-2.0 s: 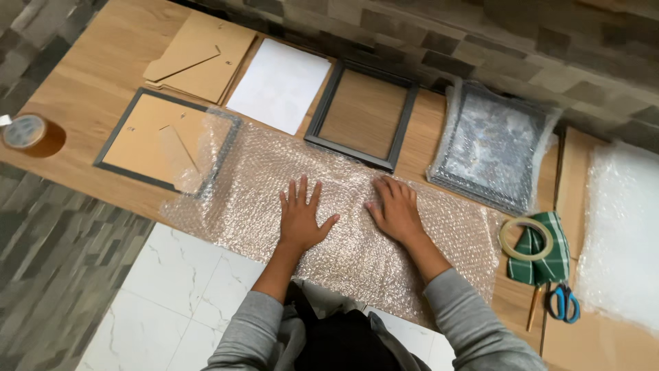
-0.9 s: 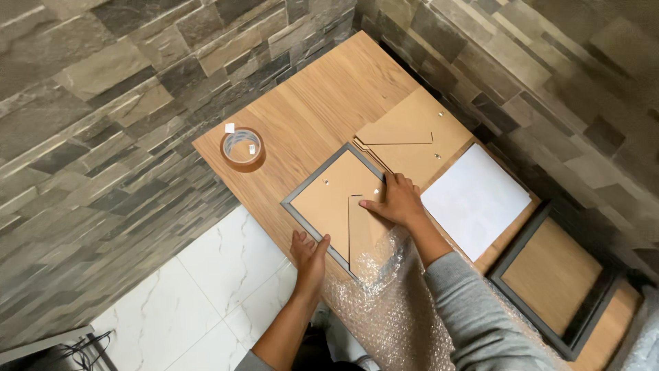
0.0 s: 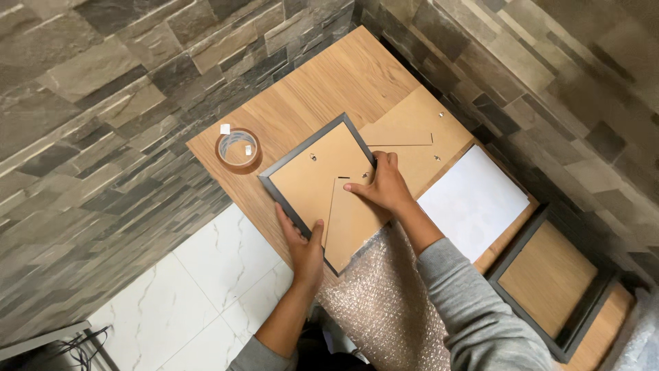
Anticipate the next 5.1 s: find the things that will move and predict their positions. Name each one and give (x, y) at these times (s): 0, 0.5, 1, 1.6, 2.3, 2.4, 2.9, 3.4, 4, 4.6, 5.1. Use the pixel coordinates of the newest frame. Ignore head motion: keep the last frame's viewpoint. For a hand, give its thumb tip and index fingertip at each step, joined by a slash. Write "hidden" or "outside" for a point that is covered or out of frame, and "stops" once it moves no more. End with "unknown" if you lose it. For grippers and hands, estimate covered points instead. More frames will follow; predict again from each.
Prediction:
black picture frame with brown backing: (332, 193) (327, 155) (431, 242) outside outside outside outside outside outside outside outside
long bubble wrap sheet: (389, 309) (389, 309) (389, 309) (389, 309) (389, 309) (389, 309) (389, 309) (389, 309) (389, 309) (389, 309) outside
left hand: (325, 218)/(274, 202) (317, 206)/(246, 166) (398, 272)/(367, 198) outside/(575, 349) outside outside outside outside outside outside outside
right hand: (345, 192)/(374, 156) (346, 163)/(392, 117) (457, 261)/(527, 237) outside outside outside outside outside outside outside outside

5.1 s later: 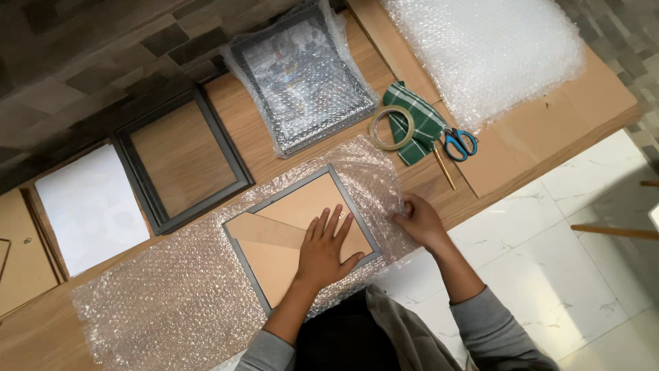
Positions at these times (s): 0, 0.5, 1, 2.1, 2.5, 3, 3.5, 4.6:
long bubble wrap sheet: (224, 268) (215, 298) (207, 300) (213, 280) (223, 279) (222, 289) stops
roll of clear yellowish tape: (391, 127) (391, 127) (391, 127) (391, 127) (389, 129) (377, 160) (365, 240) (333, 295)
left hand: (365, 256)/(352, 215) (325, 202)/(299, 185) (313, 203)/(302, 182) (323, 228)/(304, 202) (331, 225)/(324, 215) (359, 191)/(351, 180) (333, 279)/(344, 246) outside
right hand: (392, 216)/(404, 196) (339, 252)/(324, 223) (340, 270)/(328, 241) (355, 211)/(361, 180) (385, 158)/(383, 104) (381, 195)/(392, 123) (383, 287)/(367, 192) (354, 359)/(350, 283)

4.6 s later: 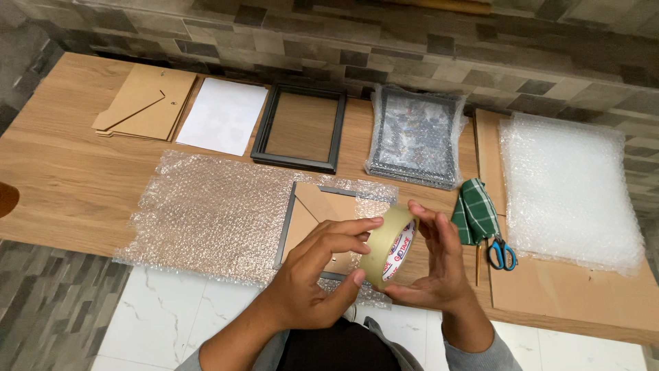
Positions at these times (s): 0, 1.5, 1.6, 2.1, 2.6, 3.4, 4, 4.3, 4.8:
roll of clear yellowish tape: (388, 245) (361, 231) (364, 226) (391, 179) (395, 182) (356, 233) stops
left hand: (357, 266)/(368, 249) (320, 222)/(357, 204) (321, 214)/(352, 191) (362, 199)/(358, 150) (376, 193)/(369, 154) (344, 230)/(350, 233) (336, 238)/(353, 236) (342, 235)/(348, 236) (333, 226)/(348, 228)
right hand: (382, 288)/(439, 213) (374, 267)/(399, 219) (373, 261)/(399, 210) (421, 208)/(416, 151) (442, 200)/(406, 166) (378, 228)/(372, 235) (373, 239)/(366, 241) (370, 240)/(362, 240) (379, 244)/(358, 235)

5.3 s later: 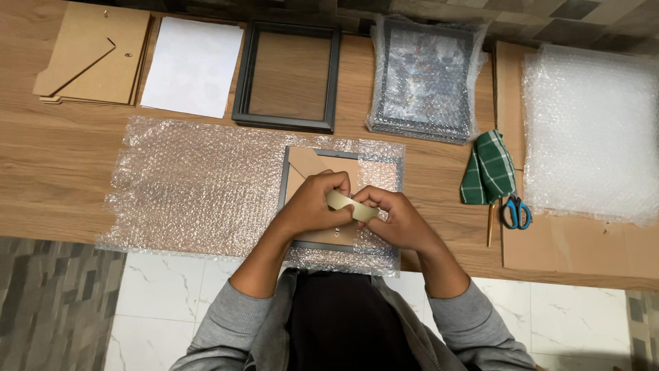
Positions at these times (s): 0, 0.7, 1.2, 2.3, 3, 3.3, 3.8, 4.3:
roll of clear yellowish tape: (352, 206) (350, 213) (351, 209) (354, 206) (363, 184) (372, 175) (366, 171) (356, 173)
left hand: (354, 211)/(342, 200) (341, 215)/(336, 212) (350, 210)/(336, 209) (365, 208)/(341, 203) (355, 165)/(365, 162) (381, 174)/(371, 165) (357, 146)/(353, 153) (331, 141)/(357, 155)
right hand: (368, 222)/(350, 208) (365, 224)/(347, 210) (367, 222)/(347, 210) (371, 219)/(356, 218) (376, 194)/(365, 188) (384, 175)/(378, 179) (387, 186)/(367, 173) (379, 198)/(362, 172)

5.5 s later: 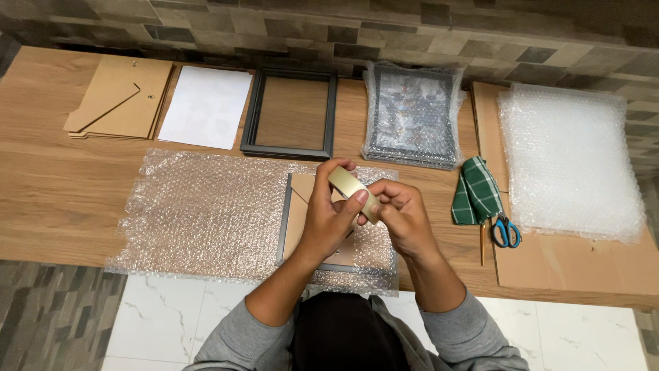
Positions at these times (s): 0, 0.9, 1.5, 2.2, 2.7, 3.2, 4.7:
roll of clear yellowish tape: (354, 194) (348, 193) (349, 196) (347, 222) (343, 225) (343, 228) (349, 223)
left hand: (361, 191)/(345, 160) (323, 167)/(353, 177) (323, 168)/(357, 184) (347, 222)/(349, 210) (342, 226)/(342, 216) (342, 226)/(341, 218) (346, 220)/(345, 213)
right hand: (370, 209)/(356, 197) (363, 216)/(353, 195) (361, 215)/(352, 193) (349, 230)/(341, 211) (350, 237)/(337, 216) (353, 236)/(338, 219) (357, 228)/(342, 213)

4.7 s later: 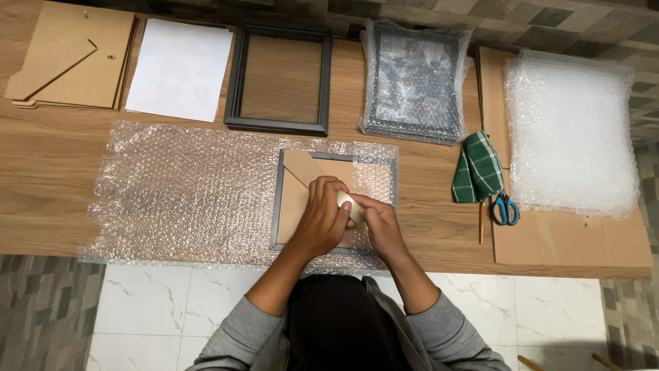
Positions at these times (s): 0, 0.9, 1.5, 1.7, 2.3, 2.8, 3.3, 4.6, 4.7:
roll of clear yellowish tape: (350, 207) (353, 205) (356, 204) (357, 204) (361, 204) (365, 184) (365, 185) (378, 194) (375, 197)
left hand: (348, 205)/(346, 197) (350, 202)/(349, 193) (355, 201)/(352, 193) (355, 201)/(353, 192) (360, 200)/(357, 192) (361, 195)/(350, 179) (357, 206)/(354, 174) (354, 207)/(352, 204) (353, 210)/(349, 206)
right hand: (359, 212)/(341, 195) (363, 206)/(345, 190) (365, 209)/(347, 192) (367, 207)/(348, 192) (370, 206)/(353, 191) (362, 205)/(363, 173) (355, 213)/(371, 176) (371, 222)/(370, 182) (371, 222)/(367, 188)

